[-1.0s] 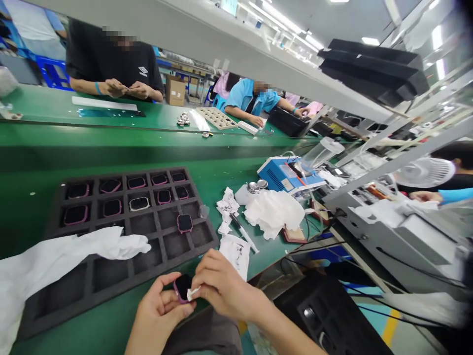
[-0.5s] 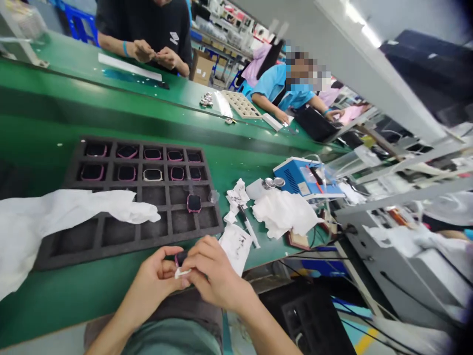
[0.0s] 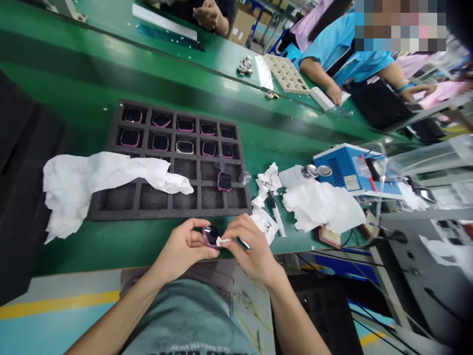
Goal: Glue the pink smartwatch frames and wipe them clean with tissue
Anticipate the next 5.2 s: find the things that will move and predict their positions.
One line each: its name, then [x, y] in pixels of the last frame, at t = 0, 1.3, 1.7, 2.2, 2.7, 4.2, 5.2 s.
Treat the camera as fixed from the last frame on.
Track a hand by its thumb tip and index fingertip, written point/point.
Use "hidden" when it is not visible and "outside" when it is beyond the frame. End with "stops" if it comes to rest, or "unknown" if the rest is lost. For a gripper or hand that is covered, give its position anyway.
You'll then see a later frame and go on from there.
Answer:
small folded white tissue: [222, 241] [235, 236] [229, 228] [237, 230] [224, 224] [226, 221] [234, 225]
left hand: [220, 254]/[208, 228] [225, 257]/[217, 232] [223, 252]/[215, 231] [224, 246]/[210, 229] [223, 248]/[211, 229] [221, 248]/[214, 228] [224, 245]/[209, 226]
right hand: [218, 238]/[218, 244] [234, 233]/[235, 238] [230, 225]/[228, 231] [239, 228]/[237, 233] [228, 226]/[225, 231] [229, 221]/[227, 225] [235, 222]/[234, 227]

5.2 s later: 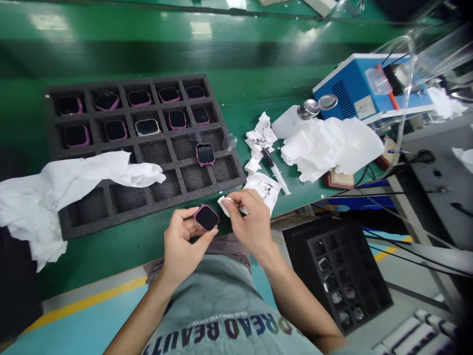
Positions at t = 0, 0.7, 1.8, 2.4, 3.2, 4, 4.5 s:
small folded white tissue: [225, 204] [219, 217] [228, 213] [218, 226] [207, 219] [209, 210] [216, 224]
left hand: [218, 228]/[198, 213] [218, 236]/[203, 219] [214, 243]/[198, 217] [218, 241]/[196, 217] [213, 227]/[199, 210] stops
right hand: [226, 201]/[225, 206] [217, 211]/[217, 218] [225, 206]/[227, 211] [216, 220]/[218, 224] [211, 217]/[209, 224] [210, 208]/[212, 213] [212, 211]/[213, 218]

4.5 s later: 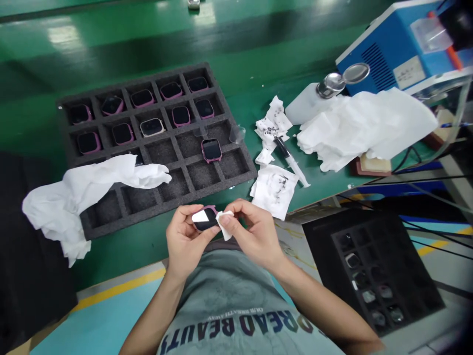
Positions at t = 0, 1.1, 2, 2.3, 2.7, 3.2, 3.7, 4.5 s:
pink smartwatch frame with black screen: [205, 218] [210, 222] [209, 221] [210, 221] [206, 229] [208, 225] [211, 220] [211, 217]
small folded white tissue: [224, 223] [224, 217] [224, 220] [224, 217] [222, 225] [219, 233] [224, 235] [223, 232]
left hand: [220, 225]/[200, 210] [225, 233]/[209, 216] [222, 237]/[207, 204] [206, 236]/[213, 209] [198, 242]/[210, 208] [219, 241]/[209, 210] [221, 234]/[210, 206] [220, 226]/[207, 203]
right hand: [219, 209]/[221, 216] [220, 210]/[221, 217] [223, 215]/[225, 220] [222, 213]/[225, 218] [220, 221]/[221, 227] [214, 227]/[215, 234] [224, 224]/[227, 231] [221, 223]/[224, 228]

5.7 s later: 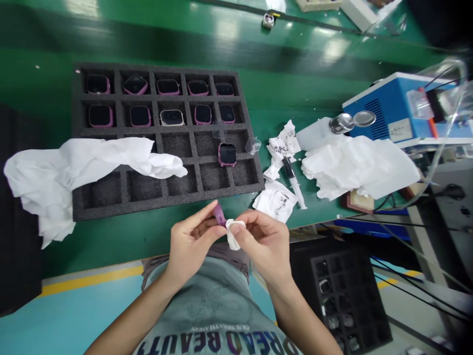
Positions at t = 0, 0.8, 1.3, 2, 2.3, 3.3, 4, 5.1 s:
pink smartwatch frame with black screen: [220, 215] [223, 218] [227, 225] [227, 223] [220, 214] [220, 214] [234, 216] [238, 218]
small folded white tissue: [234, 233] [233, 236] [230, 213] [244, 228] [220, 229] [381, 101] [326, 155] [255, 204]
left hand: [228, 227]/[219, 201] [228, 229]/[221, 204] [230, 237]/[226, 209] [226, 236]/[227, 208] [223, 230]/[221, 202] [227, 223]/[214, 194] [241, 229]/[235, 201] [236, 230]/[243, 202]
right hand: [231, 223]/[232, 228] [227, 222]/[230, 226] [228, 210]/[230, 215] [242, 220]/[239, 226] [223, 225]/[218, 231] [394, 83]/[383, 98] [323, 150]/[320, 156] [256, 200]/[254, 204]

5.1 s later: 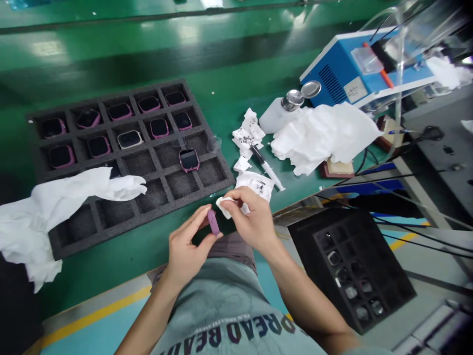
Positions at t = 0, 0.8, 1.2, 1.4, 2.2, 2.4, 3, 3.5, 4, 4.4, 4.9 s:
small folded white tissue: [225, 205] [229, 223] [219, 207] [231, 211] [220, 218] [218, 212] [289, 92] [305, 93] [207, 204] [207, 233] [211, 231]
right hand: [224, 200]/[223, 205] [230, 217]/[229, 222] [218, 201]/[217, 207] [230, 209]/[227, 215] [222, 217]/[219, 222] [217, 208]/[216, 213] [298, 83]/[295, 90] [295, 100]/[295, 107] [211, 205]/[211, 211] [210, 225]/[207, 232] [214, 225]/[212, 231]

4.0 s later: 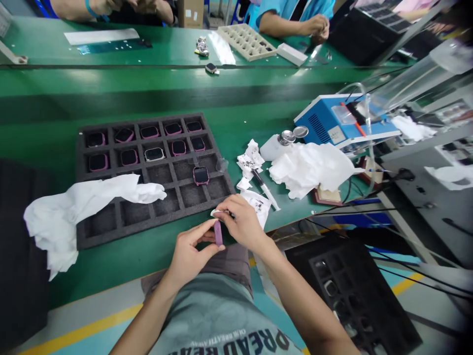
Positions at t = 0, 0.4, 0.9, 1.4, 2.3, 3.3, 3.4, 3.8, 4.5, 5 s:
small folded white tissue: [216, 213] [214, 237] [218, 236] [219, 236] [224, 214] [214, 214] [214, 213] [216, 218] [218, 223] [219, 224]
left hand: [222, 245]/[219, 219] [218, 242]/[219, 219] [220, 244]/[218, 217] [222, 244]/[219, 217] [225, 245]/[221, 217] [223, 245]/[215, 214] [223, 245]/[214, 213] [221, 242]/[212, 212] [219, 242]/[212, 220] [218, 242]/[208, 216]
right hand: [219, 214]/[219, 220] [218, 231]/[215, 236] [221, 231]/[219, 236] [222, 226]/[220, 231] [223, 219]/[223, 224] [213, 212]/[214, 217] [214, 210]/[215, 214] [216, 214]/[217, 219] [216, 221]/[217, 227] [219, 218]/[219, 224]

